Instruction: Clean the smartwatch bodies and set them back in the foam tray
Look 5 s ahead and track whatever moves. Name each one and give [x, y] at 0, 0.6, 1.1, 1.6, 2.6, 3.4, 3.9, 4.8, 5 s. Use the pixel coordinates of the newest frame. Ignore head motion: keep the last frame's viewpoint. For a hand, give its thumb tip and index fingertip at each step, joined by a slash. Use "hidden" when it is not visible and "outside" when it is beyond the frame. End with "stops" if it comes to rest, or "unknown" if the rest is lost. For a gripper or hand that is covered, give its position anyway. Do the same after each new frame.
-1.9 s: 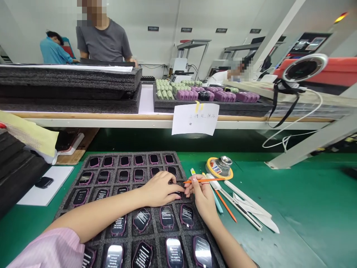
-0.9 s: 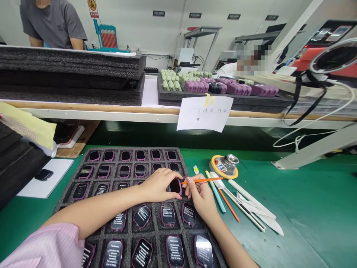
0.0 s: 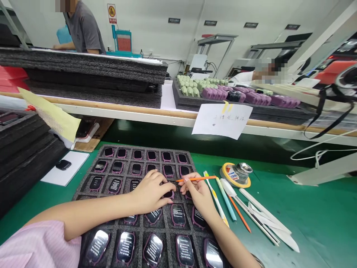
orange pointed stick: [196, 179] [192, 182] [192, 182] [176, 176] [169, 179] [150, 178] [148, 181] [152, 166] [140, 166]
purple smartwatch body: [167, 192] [167, 191] [168, 190] hidden hidden [176, 181] stops
purple smartwatch body: [134, 185] [134, 185] hidden hidden hidden [126, 191] [128, 188] [140, 177] [140, 177]
purple smartwatch body: [115, 185] [115, 185] [115, 185] [115, 185] [115, 185] hidden hidden [117, 177] [114, 178]
left hand: [173, 201]/[173, 190] [171, 201]/[171, 184] [171, 201]/[164, 187] [151, 197]/[153, 189] [152, 200]/[146, 183] [133, 199]/[133, 189] [134, 199]/[133, 182] [127, 182]/[126, 174] [123, 182]/[123, 175]
right hand: [182, 175]/[179, 178] [178, 180]/[179, 185] [178, 181]/[179, 187] [162, 174]/[162, 178] [156, 178]/[159, 182] [136, 178]/[140, 183] [135, 180]/[138, 185] [140, 166]/[140, 168] [127, 165]/[127, 167]

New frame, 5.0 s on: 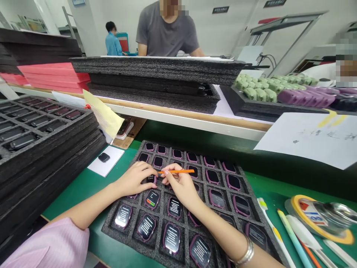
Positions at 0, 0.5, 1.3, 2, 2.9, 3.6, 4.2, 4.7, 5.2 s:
orange pointed stick: [176, 172] [174, 173] [177, 169] [160, 166] [156, 170] [150, 191] [150, 191] [181, 189] [174, 196]
purple smartwatch body: [133, 196] [133, 196] [133, 196] [133, 196] [133, 196] [126, 195] [128, 192] [129, 188] [129, 188]
left hand: [157, 186]/[156, 177] [156, 188]/[154, 172] [149, 180]/[145, 174] [141, 184]/[142, 175] [141, 181]/[140, 169] [131, 201]/[132, 195] [132, 200]/[130, 184] [156, 220]/[159, 207] [151, 210]/[153, 200]
right hand: [163, 169]/[161, 171] [160, 170]/[160, 173] [163, 166]/[162, 170] [147, 164]/[146, 165] [144, 168]/[143, 170] [136, 190]/[140, 191] [135, 191]/[138, 192] [168, 183]/[167, 182] [162, 192]/[164, 195]

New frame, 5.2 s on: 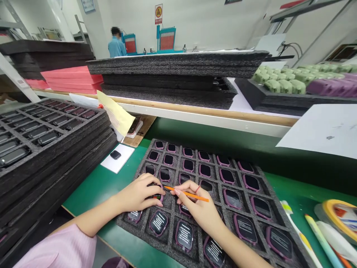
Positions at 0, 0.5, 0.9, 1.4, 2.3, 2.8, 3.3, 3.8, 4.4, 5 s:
orange pointed stick: [186, 194] [185, 196] [189, 197] [233, 207] [215, 208] [260, 201] [255, 218] [253, 217] [252, 217] [325, 236]
purple smartwatch body: [185, 208] [185, 208] [185, 208] [182, 204] [180, 201] hidden hidden hidden hidden [187, 196]
purple smartwatch body: [208, 215] [208, 215] [208, 215] [208, 215] [210, 213] [212, 212] [202, 207] [203, 207] [203, 205] hidden
purple smartwatch body: [210, 215] [210, 215] [210, 215] [210, 215] [210, 215] [210, 215] hidden hidden hidden [251, 226]
left hand: [163, 206]/[164, 197] [163, 207]/[162, 187] [165, 208]/[166, 191] [194, 224]/[189, 205] [184, 216]/[185, 193] [216, 227]/[214, 215] [214, 224]/[213, 209] [218, 230]/[213, 202] [218, 228]/[213, 203] [263, 261]/[251, 230]
right hand: [174, 189]/[176, 192] [173, 191]/[174, 196] [177, 194]/[178, 197] [213, 196]/[209, 200] [196, 200]/[198, 206] [239, 196]/[229, 197] [241, 207]/[229, 210] [236, 207]/[225, 212] [236, 207]/[225, 213] [303, 221]/[280, 220]

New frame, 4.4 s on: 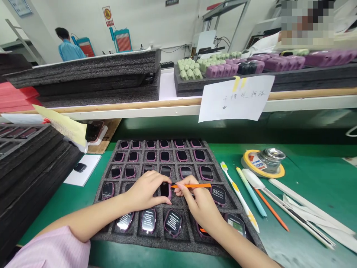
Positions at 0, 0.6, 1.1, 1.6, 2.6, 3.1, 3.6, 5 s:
orange pointed stick: [191, 186] [232, 181] [226, 185] [220, 186] [276, 182] [258, 187] [252, 187] [278, 223]
purple smartwatch body: [218, 195] [218, 195] hidden hidden [219, 192] [210, 192] [211, 190] [217, 195]
left hand: [174, 205]/[170, 185] [206, 217]/[200, 196] [194, 201]/[195, 191] [195, 206]/[192, 181] [231, 220]/[229, 200] [223, 208]/[219, 194] [221, 209]/[215, 185] [242, 258]/[224, 216]
right hand: [178, 182]/[176, 190] [217, 176]/[212, 181] [210, 180]/[205, 186] [204, 183]/[200, 187] [257, 169]/[241, 172] [237, 179]/[230, 186] [231, 180]/[228, 189] [249, 211]/[244, 224]

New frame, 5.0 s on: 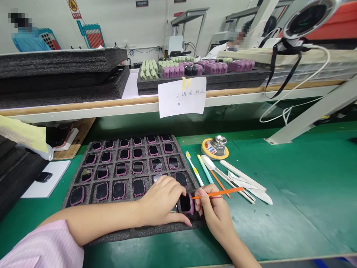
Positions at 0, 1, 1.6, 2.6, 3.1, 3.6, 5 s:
orange pointed stick: [218, 194] [190, 197] [188, 198] [165, 201] [164, 204] [163, 202] [121, 215]
purple smartwatch body: [186, 203] hidden hidden [192, 208] stops
purple smartwatch body: [92, 217] [92, 217] [92, 217] hidden hidden hidden [85, 225]
left hand: [195, 228]/[185, 198] [166, 222]/[165, 204] [162, 227]/[156, 207] [142, 233]/[142, 216] [142, 231]/[141, 207] [128, 230]/[125, 219] [88, 237]/[94, 222]
right hand: [199, 189]/[198, 200] [174, 194]/[173, 206] [170, 195]/[171, 206] [150, 199]/[149, 207] [148, 201]/[147, 212] [147, 200]/[146, 208] [104, 213]/[103, 216]

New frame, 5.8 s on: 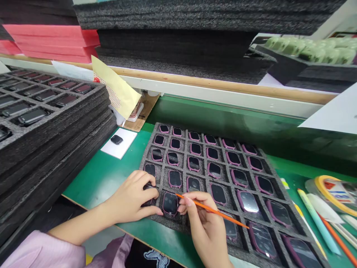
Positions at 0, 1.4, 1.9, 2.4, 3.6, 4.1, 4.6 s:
orange pointed stick: [212, 211] [183, 229] outside outside hidden outside outside
black foam compartment tray: [205, 176] [205, 176] [205, 176] [205, 176] [203, 164] [207, 162] [207, 162]
purple smartwatch body: [304, 253] [304, 253] [304, 253] [304, 253] [274, 209] [264, 202] [254, 194]
purple smartwatch body: [263, 241] [263, 241] [263, 241] [263, 241] [263, 241] [240, 195] [246, 192]
purple smartwatch body: [230, 229] [230, 229] [230, 229] [230, 229] [230, 229] [220, 194] [216, 210]
purple smartwatch body: hidden [199, 219] [199, 219] [199, 219] [191, 183] [198, 190] [206, 201]
purple smartwatch body: [148, 197] [141, 196] [145, 164] stops
left hand: [163, 213]/[154, 199] [146, 221]/[146, 193] unknown
right hand: [186, 198]/[180, 198] [168, 212]/[157, 212] unknown

